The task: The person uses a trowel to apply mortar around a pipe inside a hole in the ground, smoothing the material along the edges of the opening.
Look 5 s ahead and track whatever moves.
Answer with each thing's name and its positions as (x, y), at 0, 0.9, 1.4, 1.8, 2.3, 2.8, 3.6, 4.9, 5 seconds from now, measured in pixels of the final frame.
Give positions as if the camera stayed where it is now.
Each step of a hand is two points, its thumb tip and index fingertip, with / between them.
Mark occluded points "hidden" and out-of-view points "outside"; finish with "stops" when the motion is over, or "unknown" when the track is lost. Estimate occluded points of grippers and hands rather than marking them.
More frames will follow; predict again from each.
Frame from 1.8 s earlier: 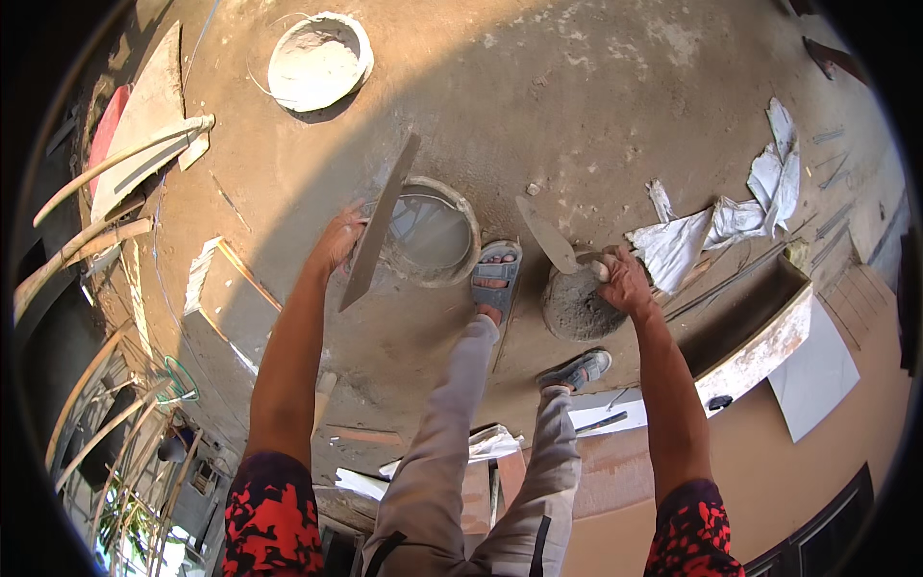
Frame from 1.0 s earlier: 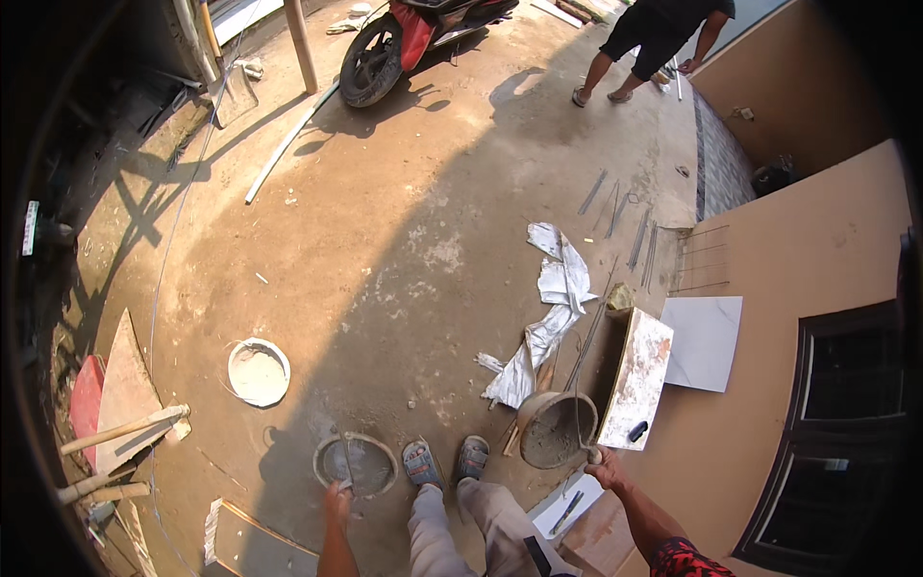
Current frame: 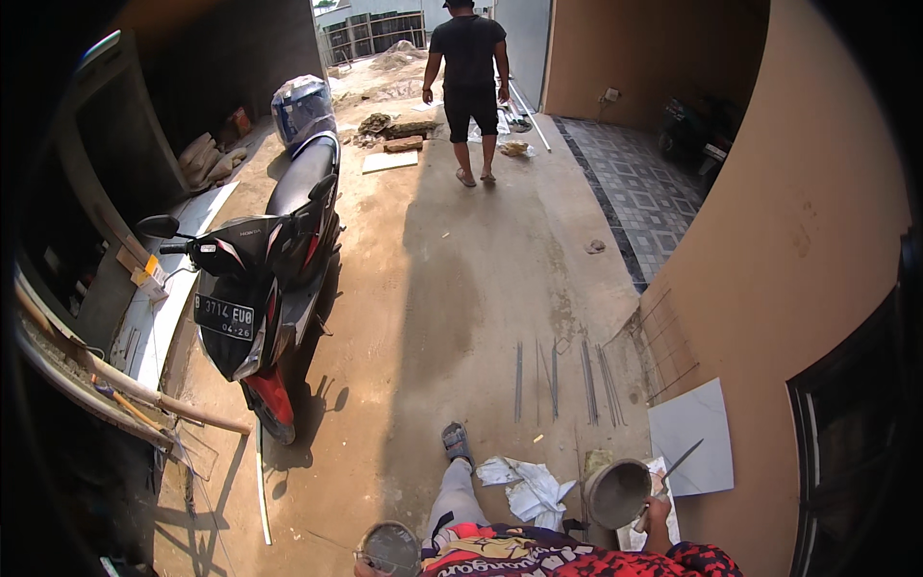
pointed trowel with wooden handle: (675, 466) (613, 261) (594, 168) (561, 140) (508, 106) (464, 99) (426, 120) (440, 106) (439, 104)
flat rectangular plastering float: (343, 548) (388, 264) (417, 196) (423, 158) (430, 144) (433, 127) (428, 134) (438, 111) (435, 114)
bucket of grey water: (389, 551) (409, 289) (435, 216) (433, 172) (442, 159) (439, 139) (432, 146) stops
bucket of mortar: (620, 493) (588, 316) (581, 212) (562, 177) (520, 126) (477, 112) (439, 135) (436, 146) (436, 146)
left hand: (370, 552)/(371, 548) (397, 268)/(398, 268) (422, 196)/(424, 199) (428, 160)/(429, 160) (434, 143)/(433, 147) (437, 127)/(438, 129) (432, 134)/(430, 139) (439, 112)/(440, 114) (439, 113)/(440, 115)
right hand: (647, 499)/(652, 495) (596, 280)/(602, 281) (582, 180)/(587, 182) (560, 147)/(565, 147) (518, 106)/(520, 107) (476, 95)/(476, 95) (439, 115)/(437, 117) (448, 97)/(448, 100) (448, 95)/(448, 98)

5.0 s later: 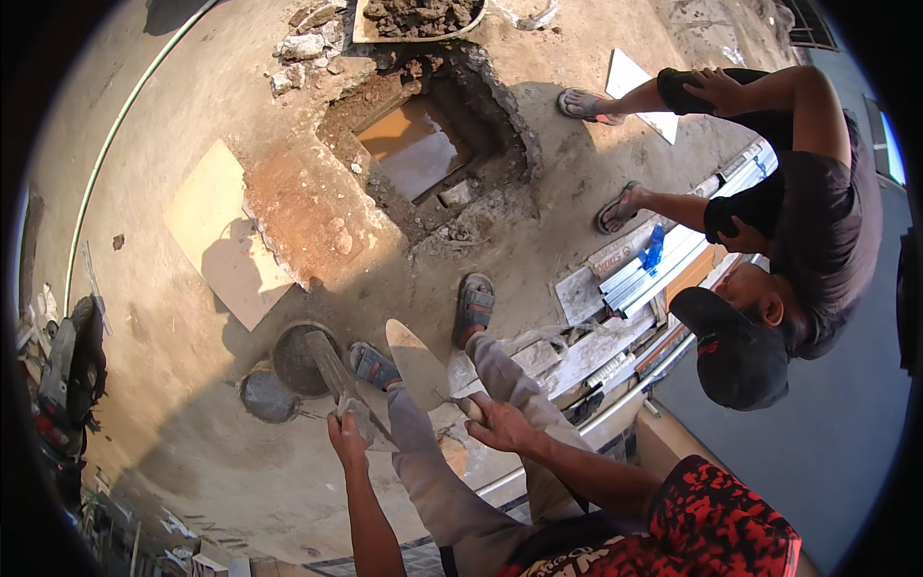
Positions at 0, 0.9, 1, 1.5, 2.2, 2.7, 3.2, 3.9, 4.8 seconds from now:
pointed trowel with wooden handle: (427, 375) (521, 408) (526, 428) (546, 437) (453, 194) (443, 165) (439, 140) (424, 72) (423, 67)
flat rectangular plastering float: (343, 389) (369, 326) stops
left hand: (350, 412)/(349, 415) (415, 408)/(410, 399) (465, 489)/(460, 472) (506, 531)/(498, 526) (357, 251)/(352, 235) (320, 228)/(298, 201) (329, 238)/(307, 200) (325, 241)/(306, 201) unknown
right hand: (469, 426)/(473, 404) (553, 451)/(558, 430) (563, 471)/(567, 448) (614, 469)/(611, 456) (490, 233)/(487, 212) (450, 194)/(450, 185) (440, 156)/(447, 139) (417, 95)/(425, 84) (423, 93)/(425, 86)

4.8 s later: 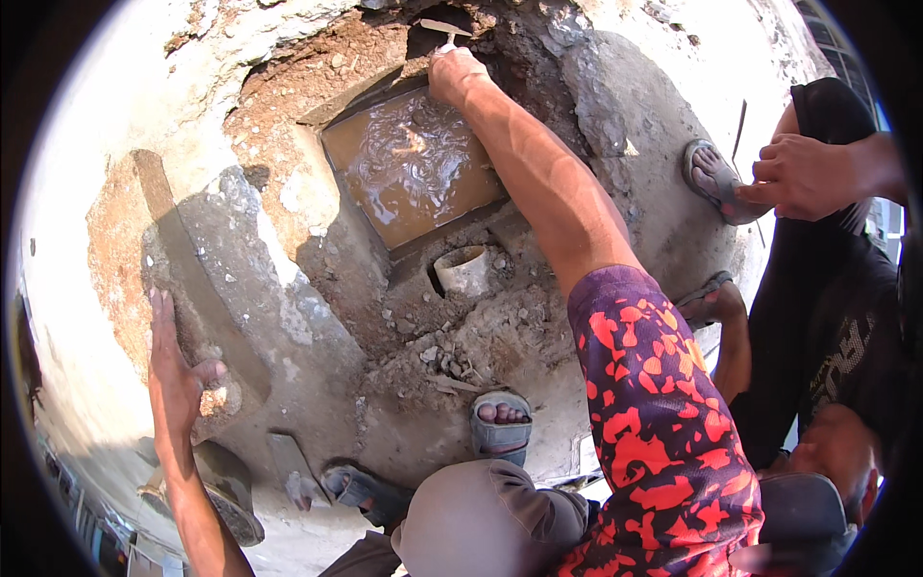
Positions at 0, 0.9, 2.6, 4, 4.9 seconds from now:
pointed trowel with wooden handle: (447, 32) (445, 57) (430, 44) (480, 37) (431, 47)
right hand: (438, 78)/(444, 67) (433, 96)/(442, 87) (408, 60)/(417, 63) (417, 78)/(417, 84) (443, 85)/(444, 73)

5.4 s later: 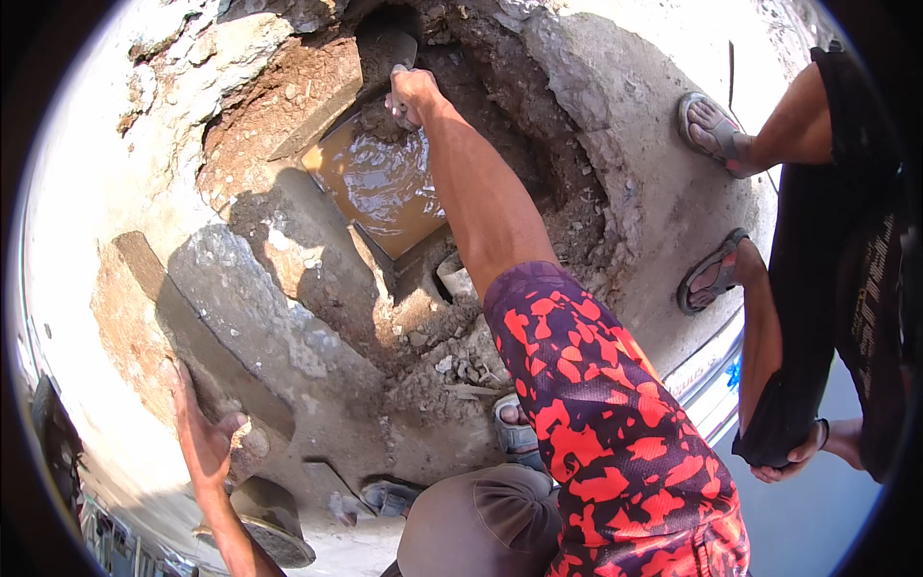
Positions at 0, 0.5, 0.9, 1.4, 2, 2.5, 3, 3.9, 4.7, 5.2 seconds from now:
pointed trowel with wooden handle: (397, 61) (410, 118) (412, 133) (404, 118) (378, 70) (383, 65) (373, 46) (377, 52) (388, 48) (404, 57)
left hand: (234, 424)/(180, 364) (222, 423)/(177, 364) (229, 417)/(175, 365) (221, 290)/(187, 274) (245, 273)/(210, 260) unknown
right hand: (395, 78)/(397, 89) (431, 161)/(439, 151) (431, 195)/(441, 176) (450, 161)/(448, 133) (412, 93)/(413, 75) (417, 92)/(421, 91) (403, 63)/(416, 56) (411, 76)/(415, 57) (400, 63)/(398, 81) (408, 83)/(403, 94)

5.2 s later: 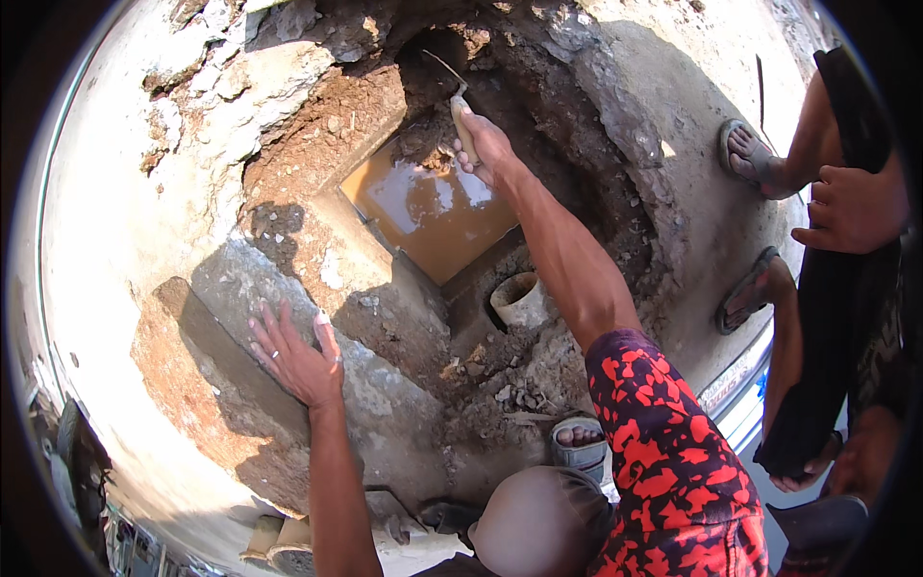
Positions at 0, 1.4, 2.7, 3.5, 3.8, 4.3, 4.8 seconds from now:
pointed trowel with wooden handle: (456, 84) (462, 75) (479, 119) (514, 182) (450, 39) (557, 329) (521, 340)
left hand: (316, 316)/(280, 302) (327, 312)/(290, 292) (325, 311)/(290, 292) (413, 347)/(361, 315) (469, 403)/(458, 384) (303, 461)/(249, 440) (319, 449)/(253, 420)
right hand: (462, 111)/(456, 122) (465, 114)/(468, 127) (484, 167)/(494, 154) (511, 304)/(506, 273) (467, 286)/(450, 229) (555, 393)/(558, 379) (536, 410)/(539, 394)

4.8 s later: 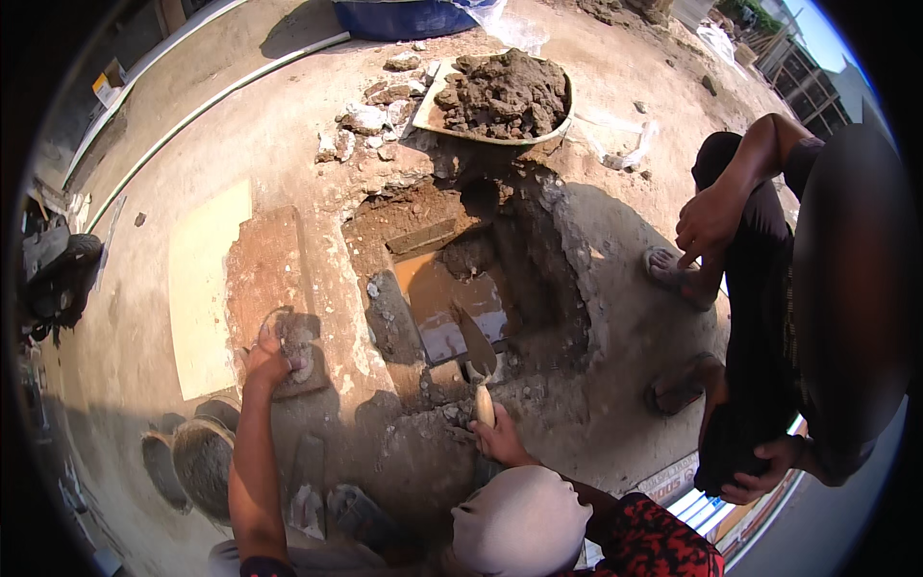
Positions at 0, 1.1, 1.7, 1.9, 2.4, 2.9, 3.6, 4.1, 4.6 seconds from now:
pointed trowel with wooden handle: (477, 358) (484, 350) (493, 273) (505, 217) (497, 105) (497, 337) (471, 345) (478, 343) (434, 309)
left hand: (304, 366)/(278, 318) (307, 370)/(280, 314) (309, 365)/(284, 321) (308, 365)/(283, 320) (311, 365)/(283, 318) (305, 353)/(288, 317) (308, 367)/(282, 313) (306, 366)/(283, 317) (416, 370)/(405, 362)
right hand: (475, 421)/(481, 413) (478, 408)/(482, 407) (474, 328)/(478, 328) (486, 269)/(491, 269) (475, 147)/(478, 152) (488, 380)/(488, 371) (473, 405)/(481, 393) (474, 400)/(479, 392) (438, 380)/(440, 364)

